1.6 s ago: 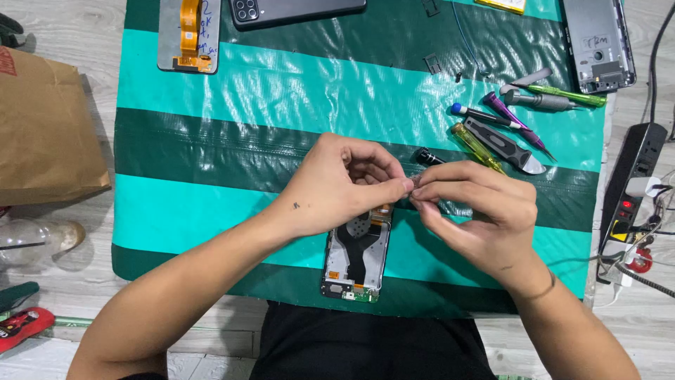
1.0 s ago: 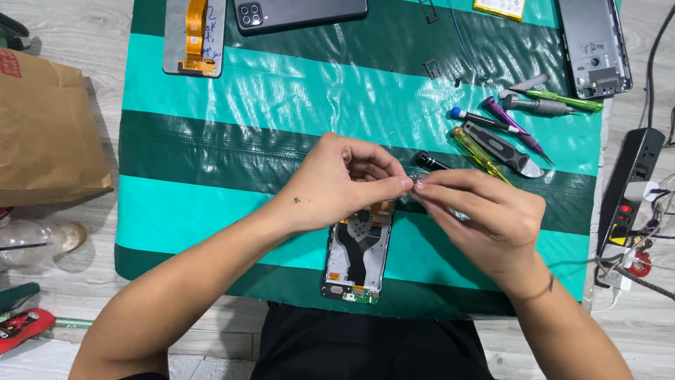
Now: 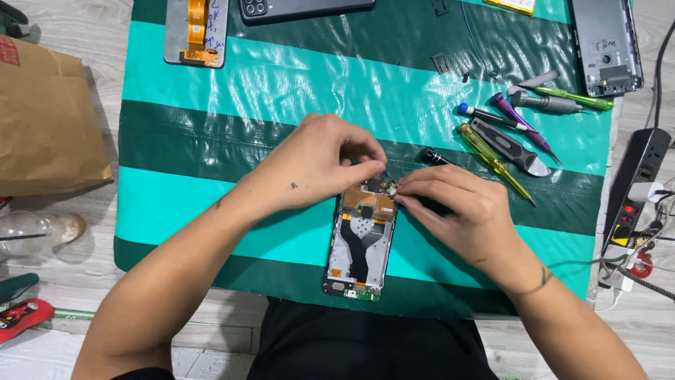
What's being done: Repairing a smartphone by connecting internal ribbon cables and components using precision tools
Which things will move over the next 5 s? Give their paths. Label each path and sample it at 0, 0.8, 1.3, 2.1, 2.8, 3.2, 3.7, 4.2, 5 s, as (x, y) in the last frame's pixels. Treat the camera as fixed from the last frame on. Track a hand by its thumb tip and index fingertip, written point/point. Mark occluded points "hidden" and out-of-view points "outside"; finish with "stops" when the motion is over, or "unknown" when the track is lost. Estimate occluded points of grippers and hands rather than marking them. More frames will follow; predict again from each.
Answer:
black precision screwdriver: (439, 159) (439, 159) (439, 159) (439, 159) (439, 159) (461, 172) (394, 106) (355, 148) (353, 170)
left hand: (377, 165)/(382, 168) (365, 182)/(366, 185) (368, 186)/(367, 188) (376, 191)/(371, 189) (379, 156)/(393, 154) (413, 166)/(426, 147) (397, 111)/(406, 98) (363, 170)/(386, 127) (371, 194)/(382, 182)

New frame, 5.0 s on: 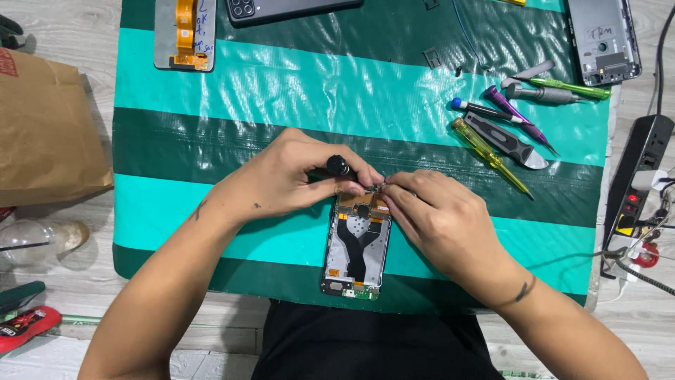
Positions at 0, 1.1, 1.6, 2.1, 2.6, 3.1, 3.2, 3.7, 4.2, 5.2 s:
black precision screwdriver: (344, 171) (344, 172) (345, 172) (347, 174) (343, 166) (326, 117) (320, 117) (314, 135) stops
tiny metal phone component: (379, 188) (379, 187) (379, 187) (380, 187) (377, 186) (381, 184) (381, 183) (388, 185) (390, 188) (401, 189)
left hand: (364, 194)/(375, 182) (362, 194)/(374, 182) (363, 194)/(375, 182) (364, 194)/(376, 185) (362, 185)/(370, 173) (344, 129)/(342, 100) (335, 123)/(323, 83) (332, 129)/(309, 93) (378, 198)/(378, 188) (393, 183)/(400, 186)
right hand: (386, 199)/(383, 191) (386, 200)/(384, 190) (385, 198)/(386, 190) (386, 198)/(386, 190) (383, 198)/(384, 190) (388, 196)/(387, 191) (391, 193)/(391, 186) (403, 185)/(400, 178) (413, 180)/(408, 175) (409, 194)/(405, 182)

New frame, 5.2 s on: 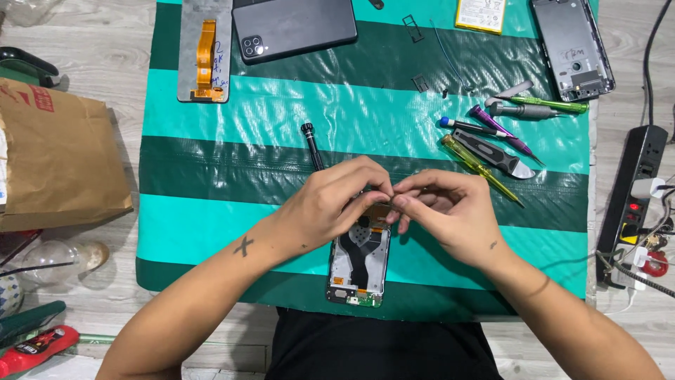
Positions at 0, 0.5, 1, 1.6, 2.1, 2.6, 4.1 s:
right hand: (401, 203)/(397, 192) (400, 202)/(396, 188) (403, 196)/(399, 185) (400, 201)/(403, 191) (398, 202)/(401, 192) (393, 201)/(390, 196) (396, 204)/(398, 210)

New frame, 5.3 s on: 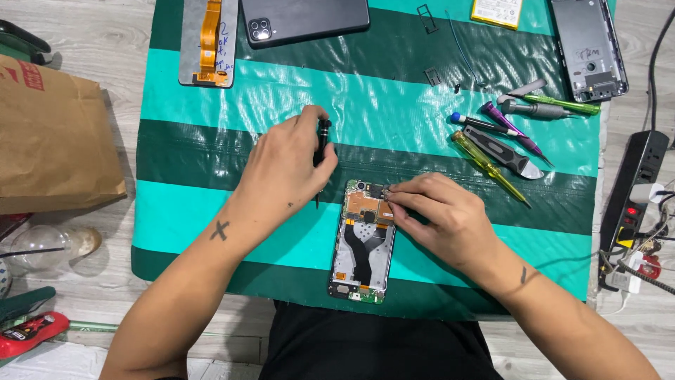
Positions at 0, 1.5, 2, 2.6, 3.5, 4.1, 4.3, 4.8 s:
black precision screwdriver: (321, 152) (377, 164) (379, 172) (388, 184) stops
left hand: (323, 145)/(322, 121) (378, 163)/(385, 138) (382, 176)/(393, 148) (386, 194)/(406, 178) (385, 191)/(404, 178) stops

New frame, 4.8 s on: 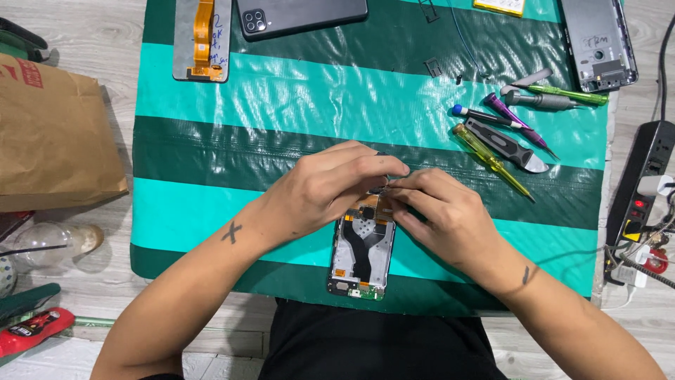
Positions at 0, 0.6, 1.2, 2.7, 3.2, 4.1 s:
black precision screwdriver: (384, 179) (382, 176) (383, 175) (386, 180) (382, 176) (419, 153)
left hand: (381, 183)/(400, 173) (378, 181)/(394, 167) (378, 179)/(397, 166) (384, 188)/(400, 171) (383, 188)/(392, 154) (388, 198)/(381, 180)
right hand: (389, 205)/(390, 193) (391, 206)/(392, 196) (391, 205)/(390, 193) (389, 205)/(390, 193) (399, 195)/(398, 179) (401, 180)/(404, 177)

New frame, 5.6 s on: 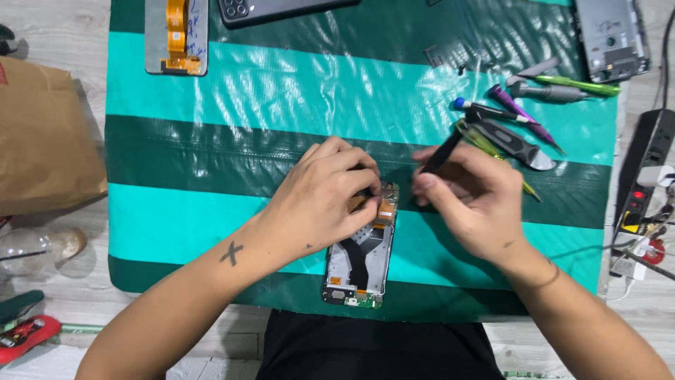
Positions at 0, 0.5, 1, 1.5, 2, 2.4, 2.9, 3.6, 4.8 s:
black precision screwdriver: (441, 154) (567, 156) (520, 168) stops
blue-capped black screwdriver: (489, 112) (489, 112) (490, 106) (488, 134) (519, 246) (505, 250) (487, 250) (485, 231) (488, 211)
left hand: (377, 197)/(374, 194) (377, 188)/(371, 189) (358, 175)/(362, 178) (379, 189)/(382, 193) (393, 218)/(387, 209) (389, 212)/(382, 198) (390, 207)/(384, 197) (387, 197)/(382, 192) (390, 206)/(381, 160)
right hand: (419, 175)/(418, 159) (552, 175)/(559, 152) (502, 115)/(503, 99) (469, 159)/(482, 130) (491, 246)/(517, 228) (479, 247)/(511, 235) (456, 244)/(504, 242) (450, 226)/(500, 223) (454, 204)/(498, 205)

